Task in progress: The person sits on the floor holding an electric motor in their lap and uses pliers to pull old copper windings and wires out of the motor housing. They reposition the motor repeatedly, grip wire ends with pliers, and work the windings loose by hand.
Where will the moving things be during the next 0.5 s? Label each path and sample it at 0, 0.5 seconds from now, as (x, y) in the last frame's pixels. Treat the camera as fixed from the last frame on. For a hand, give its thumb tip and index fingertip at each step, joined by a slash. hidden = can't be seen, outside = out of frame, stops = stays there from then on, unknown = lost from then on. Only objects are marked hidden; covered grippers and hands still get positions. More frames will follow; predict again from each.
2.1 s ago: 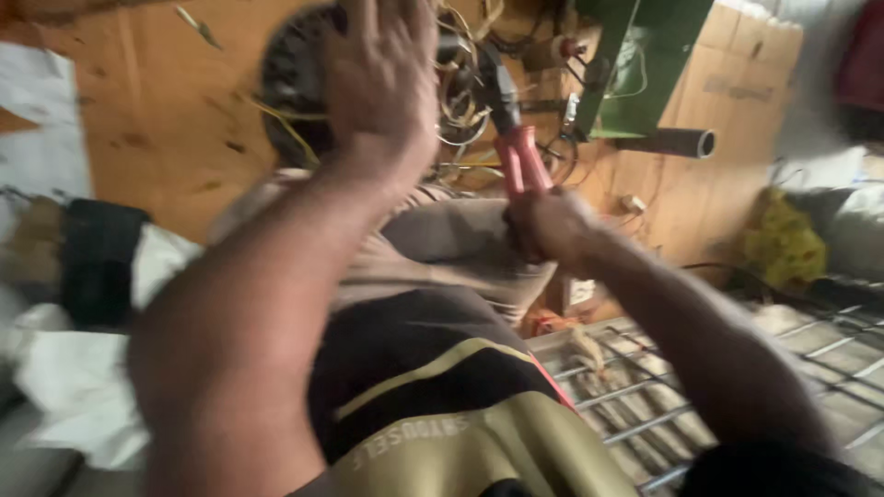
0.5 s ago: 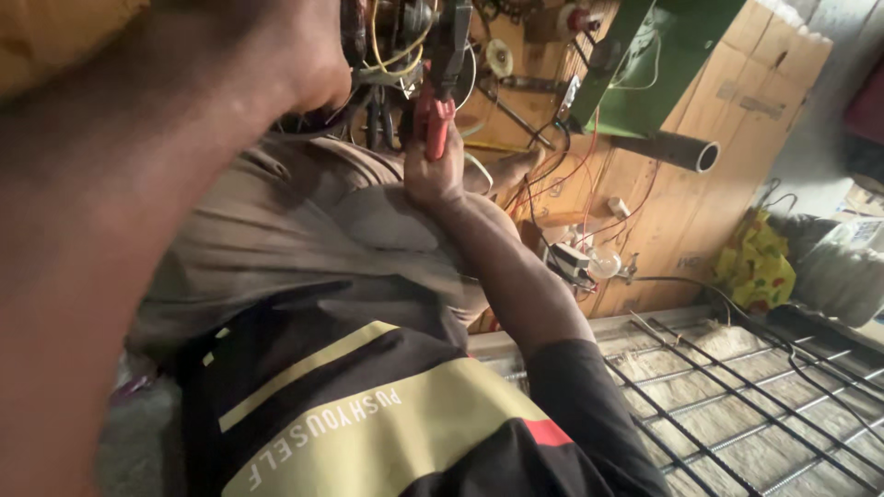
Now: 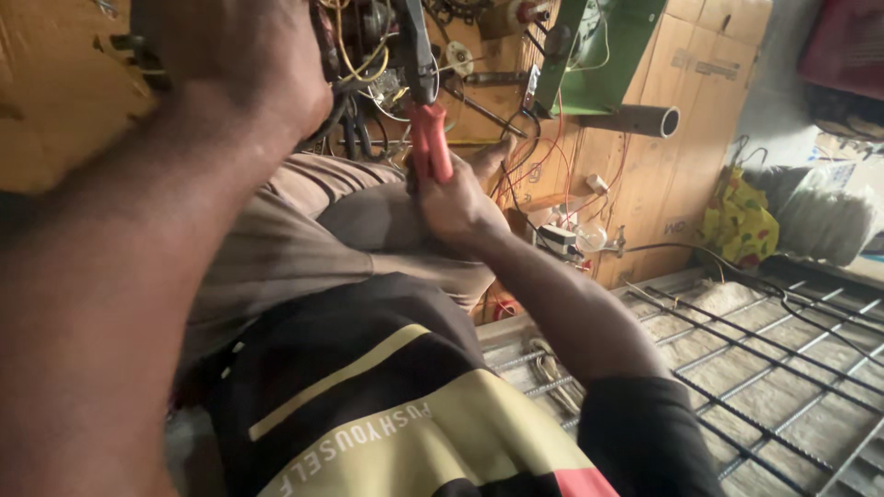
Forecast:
red-handled combination pliers: (427, 110) (446, 91)
left hand: (293, 57)/(277, 17) (315, 43)/outside
right hand: (414, 160)/(407, 154) (455, 186)/(458, 199)

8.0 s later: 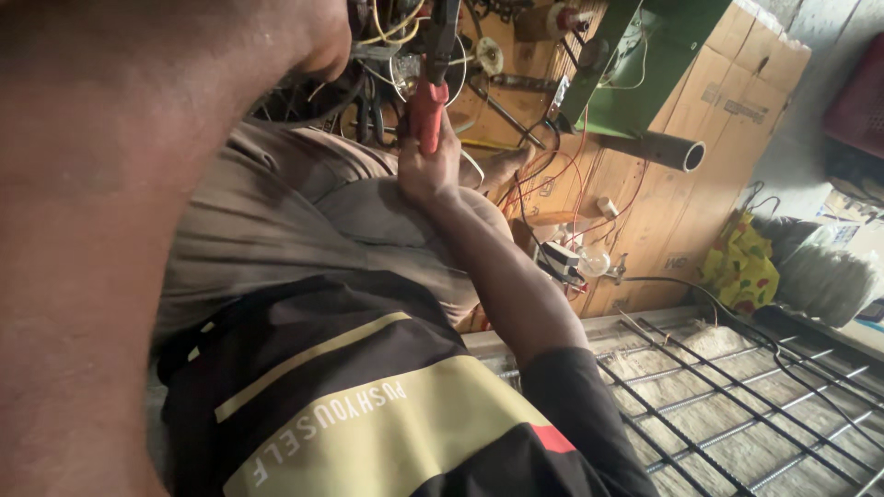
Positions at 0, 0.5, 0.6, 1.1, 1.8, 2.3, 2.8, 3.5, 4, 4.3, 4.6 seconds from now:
red-handled combination pliers: (432, 86) (447, 100) (451, 102) (455, 60) (392, 165) (395, 181) (401, 183) (410, 172) (415, 178) (408, 191) (402, 208)
right hand: (414, 126)/(413, 78) (430, 169)/(424, 153) (436, 172)/(429, 163) (451, 164)/(453, 143) (406, 230)/(409, 195) (411, 249)/(398, 226) (413, 253)/(401, 232) (418, 246)/(412, 195) (449, 279)/(413, 200) (452, 288)/(396, 228) (435, 307)/(392, 271)

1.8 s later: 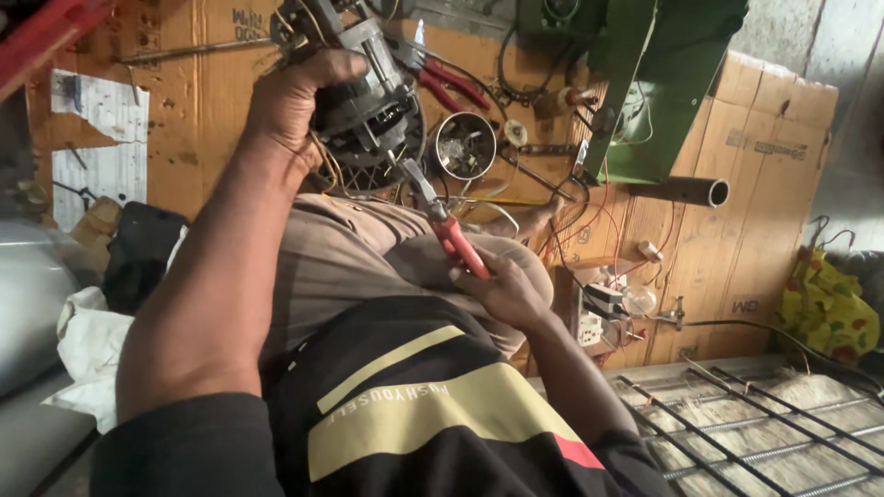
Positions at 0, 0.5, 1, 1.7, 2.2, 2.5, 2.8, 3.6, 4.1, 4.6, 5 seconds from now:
grey electric motor with yellow wires: (356, 86) (356, 83) (363, 86) (367, 88) (377, 87) (373, 94) (374, 102) (367, 93) (380, 92) (376, 97) (378, 109)
red-handled combination pliers: (442, 224) (445, 235) (449, 236) (457, 229) (460, 228) (454, 240) (451, 257) (448, 234) (453, 239) (456, 250) (461, 250)
left hand: (352, 65)/(355, 47) (329, 53)/(358, 32) (336, 59)/(362, 42) (350, 55)/(378, 45) (361, 58)/(381, 53) (357, 81)/(375, 54) (366, 94)/(378, 92) (362, 68)/(379, 67) (374, 71)/(384, 71) (373, 86)/(380, 82) (373, 87)/(359, 104)
right hand: (456, 276)/(457, 248) (461, 290)/(449, 273) (463, 293)/(452, 278) (468, 291)/(460, 248) (493, 309)/(459, 247) (498, 319)/(447, 271) (485, 341)/(446, 312) (472, 311)/(448, 283) (473, 311)/(469, 254) (476, 331)/(483, 262) (477, 329)/(485, 260)

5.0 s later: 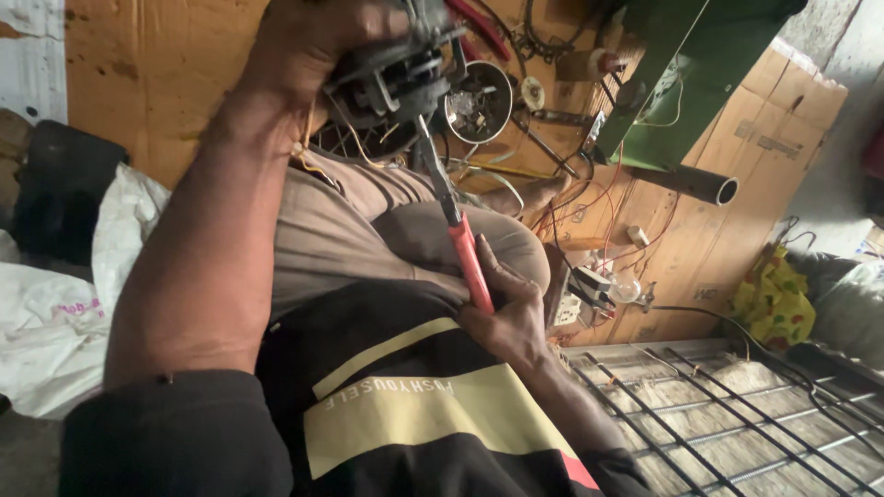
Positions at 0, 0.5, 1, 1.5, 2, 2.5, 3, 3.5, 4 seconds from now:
grey electric motor with yellow wires: (391, 48) (391, 25) (401, 41) (392, 20) (404, 15) (360, 4) (363, 27) (392, 36) (399, 41)
red-handled combination pliers: (457, 224) (454, 209) (455, 218) (454, 199) (537, 208) (654, 175) (638, 154) (486, 127) (481, 123)
left hand: (388, 18)/(367, 38) outside outside/(389, 3) outside (437, 28)/outside (362, 96)/outside (358, 110)/outside (371, 120)/outside (371, 122)/outside
right hand: (466, 311)/(483, 237) (454, 302)/(465, 238) (481, 315)/(444, 279) (484, 283)/(449, 255) (541, 298)/(519, 267) (613, 243)/(593, 233) (570, 231)/(559, 220) (461, 186)/(458, 187) (458, 186)/(454, 177)

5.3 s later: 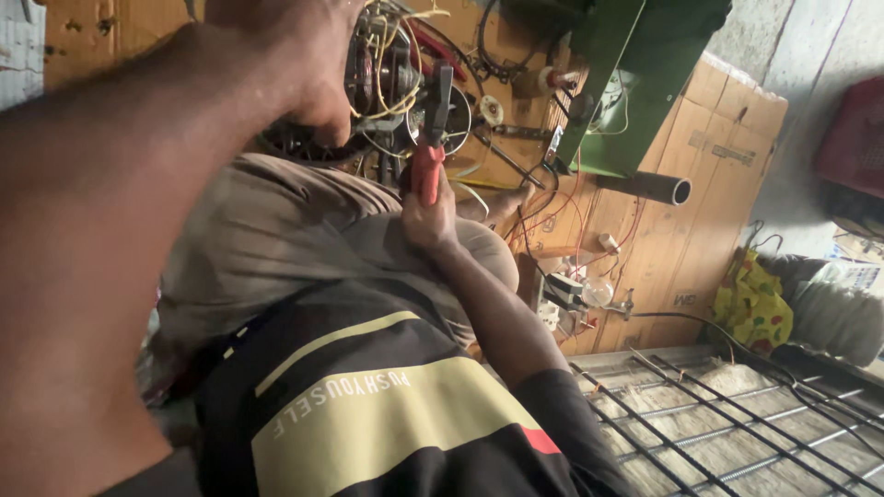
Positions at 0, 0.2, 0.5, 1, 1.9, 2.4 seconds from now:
grey electric motor with yellow wires: (366, 72) (373, 73) (373, 79) (379, 91) (367, 62) (341, 38)
red-handled combination pliers: (431, 145) (432, 143) (438, 149) (451, 160) (445, 144) (420, 120)
left hand: (336, 140)/(333, 35) (338, 137)/(329, 40) (341, 137)/(331, 51) (347, 126)/(350, 38) (336, 138)/(336, 17) (310, 124)/(298, 2)
right hand: (411, 184)/(414, 135) (411, 183)/(416, 128) (414, 184)/(416, 151) (442, 225)/(436, 222) (410, 185)/(443, 126) (393, 161)/(402, 107)

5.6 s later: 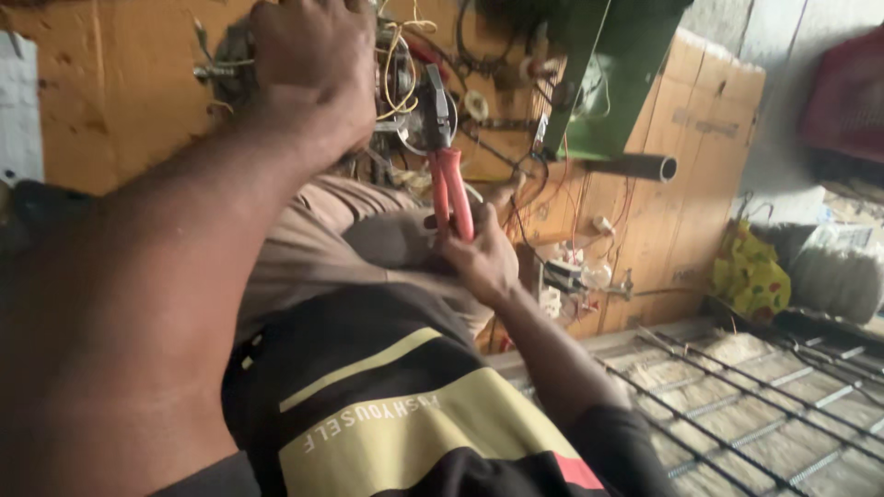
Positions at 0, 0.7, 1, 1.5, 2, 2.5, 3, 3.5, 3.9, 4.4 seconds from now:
grey electric motor with yellow wires: hidden (336, 45) (337, 46) (360, 77) (367, 90) (345, 79) (325, 84) (251, 86) (292, 31) (294, 40)
red-handled combination pliers: (442, 149) (422, 124) (424, 126) (425, 150) (437, 156) (437, 129) (472, 181) (473, 180) (467, 182) (424, 202)
right hand: (439, 239)/(452, 205) (387, 177)/(405, 143) (388, 185)/(407, 139) (410, 179)/(408, 142) (430, 197)/(419, 178) (435, 190)/(435, 173) (472, 244)/(451, 214) (479, 242)/(449, 212) (462, 249)/(454, 228) (438, 266)/(435, 235)

